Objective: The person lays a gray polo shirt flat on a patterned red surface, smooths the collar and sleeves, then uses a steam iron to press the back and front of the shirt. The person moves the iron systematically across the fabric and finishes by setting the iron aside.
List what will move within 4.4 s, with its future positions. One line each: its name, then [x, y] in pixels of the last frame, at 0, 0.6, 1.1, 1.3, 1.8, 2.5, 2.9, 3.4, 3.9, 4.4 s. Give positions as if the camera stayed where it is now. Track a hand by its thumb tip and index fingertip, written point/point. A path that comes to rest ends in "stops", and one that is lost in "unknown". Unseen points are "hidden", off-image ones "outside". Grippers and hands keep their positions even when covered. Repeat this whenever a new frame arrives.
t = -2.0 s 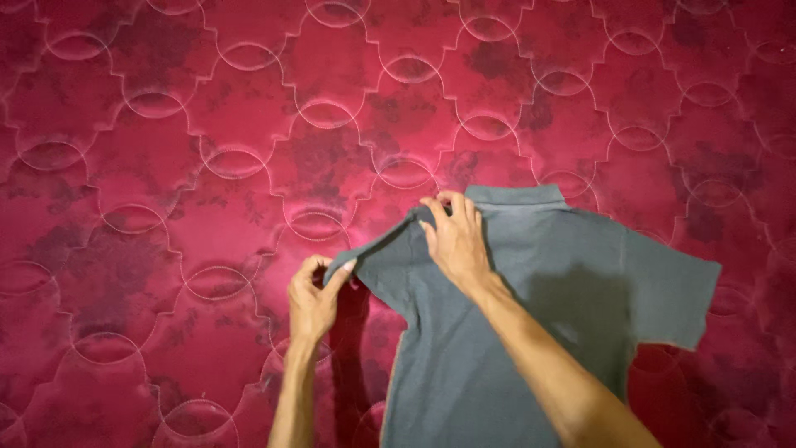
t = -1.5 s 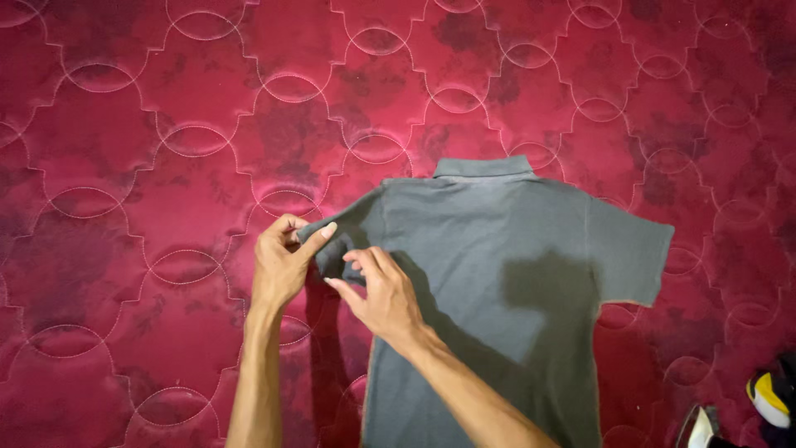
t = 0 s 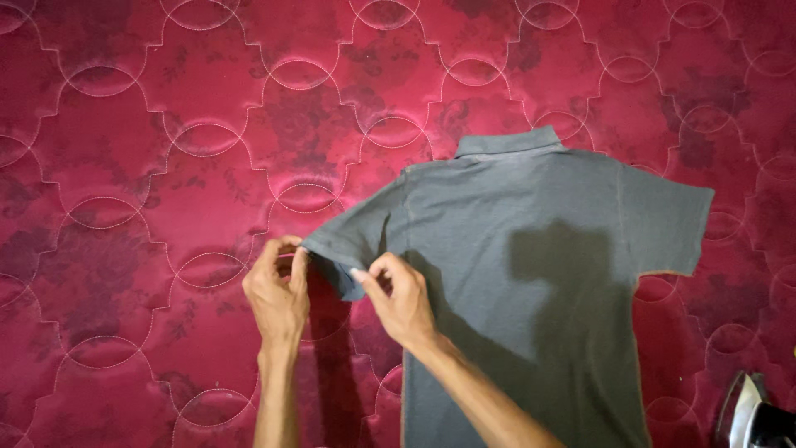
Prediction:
gray polo shirt: [522, 326] [524, 330] [530, 331] [533, 333] [531, 337] [531, 337] [531, 318] [527, 311] [532, 299] [533, 301]
left hand: [300, 247]/[298, 244] [315, 245]/[301, 231] [348, 275]/[313, 266] [347, 282]/[318, 271] [383, 256]/[366, 221] [419, 229]/[408, 198] [451, 180]/[449, 156] [451, 156]/[438, 151] [473, 143]/[457, 138] [478, 186]/[459, 153]
right hand: [358, 272]/[373, 276] [349, 318]/[361, 282] [395, 313]/[403, 281] [396, 314]/[405, 282] [415, 321]/[431, 286] [519, 323]/[545, 298] [581, 230]/[599, 210] [562, 151]/[573, 136] [570, 145]/[578, 144] [585, 183]/[609, 159]

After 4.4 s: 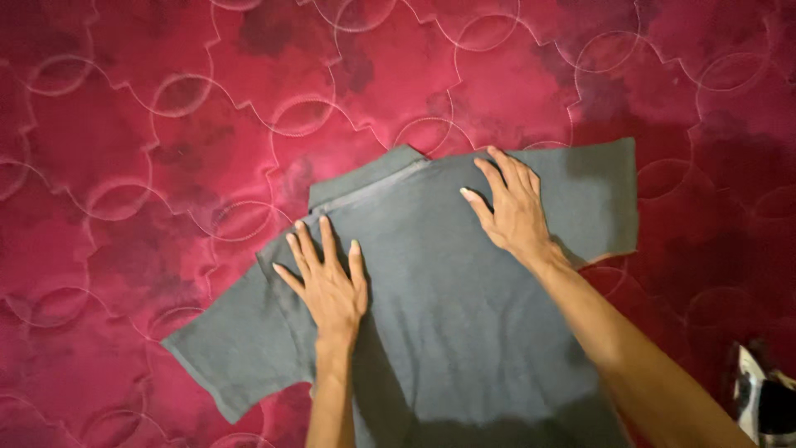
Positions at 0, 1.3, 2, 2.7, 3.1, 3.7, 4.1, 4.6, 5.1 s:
gray polo shirt: [454, 348] [441, 368] [435, 363] [437, 368] [437, 377] [444, 398] [447, 400] [446, 404] [453, 421]
left hand: [356, 248]/[324, 221] [315, 417]/[296, 409] [282, 371]/[288, 369] [309, 397]/[308, 401] [311, 438]/[307, 436] outside outside outside outside
right hand: [469, 194]/[483, 160] [553, 305]/[560, 293] [535, 275]/[547, 276] [550, 314]/[560, 318] [563, 341]/[567, 338] [568, 387]/[582, 398] [584, 401]/[601, 414] [589, 419]/[601, 430] outside

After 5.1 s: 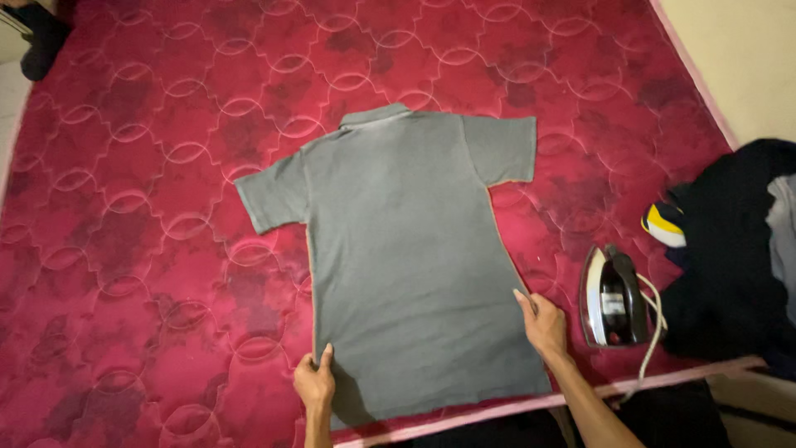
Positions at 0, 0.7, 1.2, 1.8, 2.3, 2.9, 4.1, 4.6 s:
left hand: [328, 348]/[325, 361] [336, 382]/[335, 392] [347, 407]/[338, 419] [334, 424]/[316, 426] [434, 435]/[423, 403] [420, 423]/[426, 406] [458, 442]/[444, 403] [471, 418]/[453, 384]
right hand: [518, 294]/[530, 313] [537, 334]/[547, 349] [546, 348]/[561, 357] [546, 358]/[567, 352] [547, 378]/[565, 370] [554, 381]/[572, 375] [573, 362]/[621, 343] [632, 305]/[652, 296]

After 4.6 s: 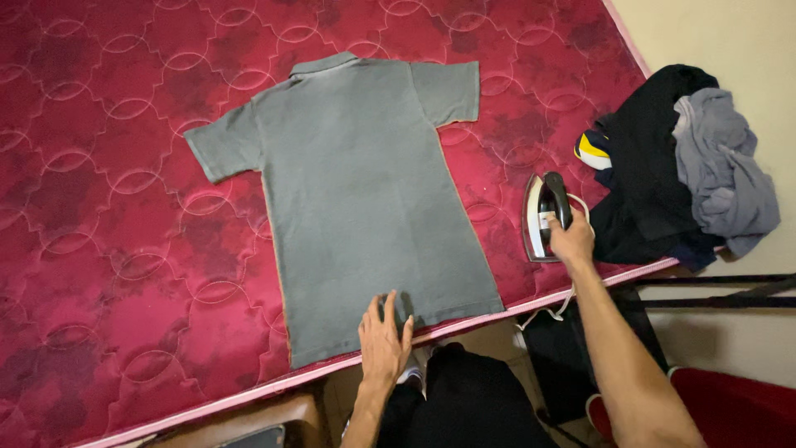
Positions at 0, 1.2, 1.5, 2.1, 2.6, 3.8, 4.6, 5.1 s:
black and silver corded iron: [547, 217] [473, 271] [477, 271] [478, 265] [483, 261] [469, 270] [454, 282] [455, 285]
left hand: [410, 316]/[393, 289] [428, 302]/[420, 278] [427, 302]/[418, 278] [429, 302]/[419, 277] [428, 302]/[420, 278] [426, 307]/[418, 279] [400, 309]/[376, 285] [400, 307]/[376, 283]
right hand: [548, 216]/[564, 208] [469, 262]/[478, 265] [473, 259]/[481, 269] [478, 256]/[483, 267] [482, 250]/[487, 257] [468, 261]/[472, 264] [453, 279]/[454, 262] [449, 291]/[449, 279]

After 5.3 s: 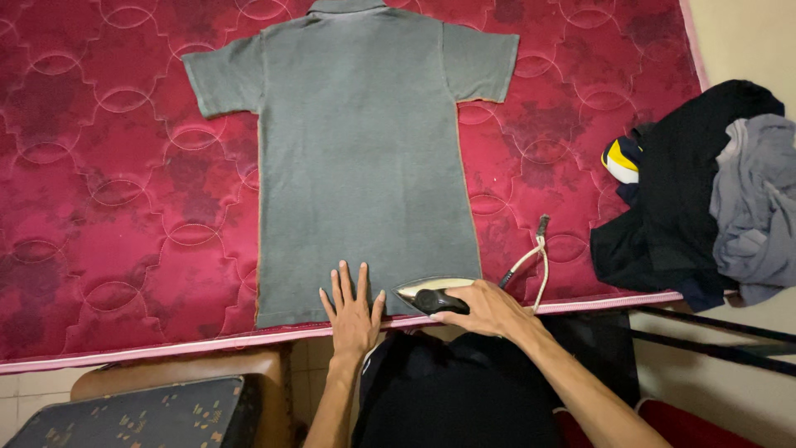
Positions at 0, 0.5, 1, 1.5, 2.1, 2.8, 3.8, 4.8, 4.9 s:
black and silver corded iron: [442, 300] [442, 299] [444, 303] [447, 295] [444, 289] [458, 266] [474, 254] [444, 245] [449, 238]
left hand: [382, 295]/[362, 264] [391, 297]/[361, 265] [386, 295]/[362, 266] [387, 295]/[361, 265] [398, 301]/[359, 266] [424, 293]/[391, 248] [424, 300]/[394, 251] stops
right hand: [437, 316]/[444, 301] [438, 317]/[448, 304] [440, 325]/[450, 310] [440, 309]/[450, 297] [435, 295]/[444, 282] [452, 260]/[461, 252] [468, 241]/[477, 244] [433, 232]/[449, 233] [442, 223]/[453, 228]

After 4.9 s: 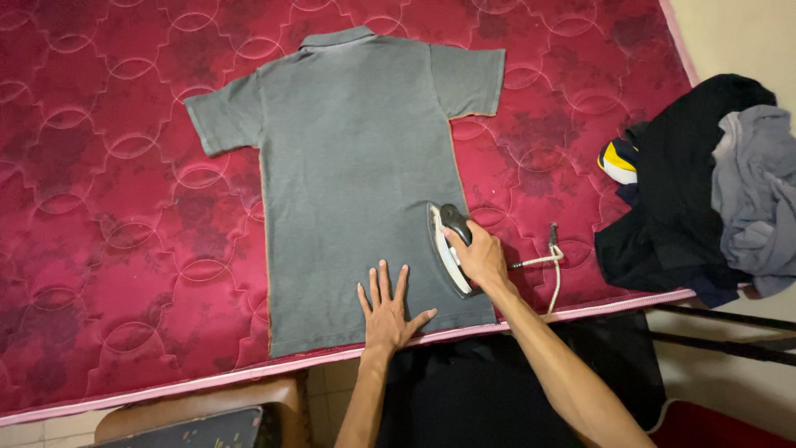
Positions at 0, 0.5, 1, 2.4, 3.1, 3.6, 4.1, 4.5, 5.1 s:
gray polo shirt: [361, 178] [361, 178] [354, 173] [352, 182] [354, 188] [354, 188] [351, 191] [348, 198] [350, 185]
black and silver corded iron: [454, 246] [470, 243] [472, 238] [467, 218] [454, 222] [456, 235] [454, 234] [459, 234] [442, 206]
left hand: [435, 314]/[402, 266] [433, 313]/[400, 267] [431, 314]/[399, 268] [408, 282]/[404, 246] [406, 261]/[399, 251] [413, 208]/[416, 200] [436, 178]/[456, 164] [444, 178]/[445, 172] [431, 187]/[438, 160]
right hand: [446, 232]/[457, 237] [463, 227]/[472, 234] [462, 220]/[475, 232] [461, 200]/[472, 210] [448, 206]/[459, 215] [449, 221]/[460, 233] [451, 224]/[463, 220] [453, 228]/[464, 231] [436, 201]/[449, 196]

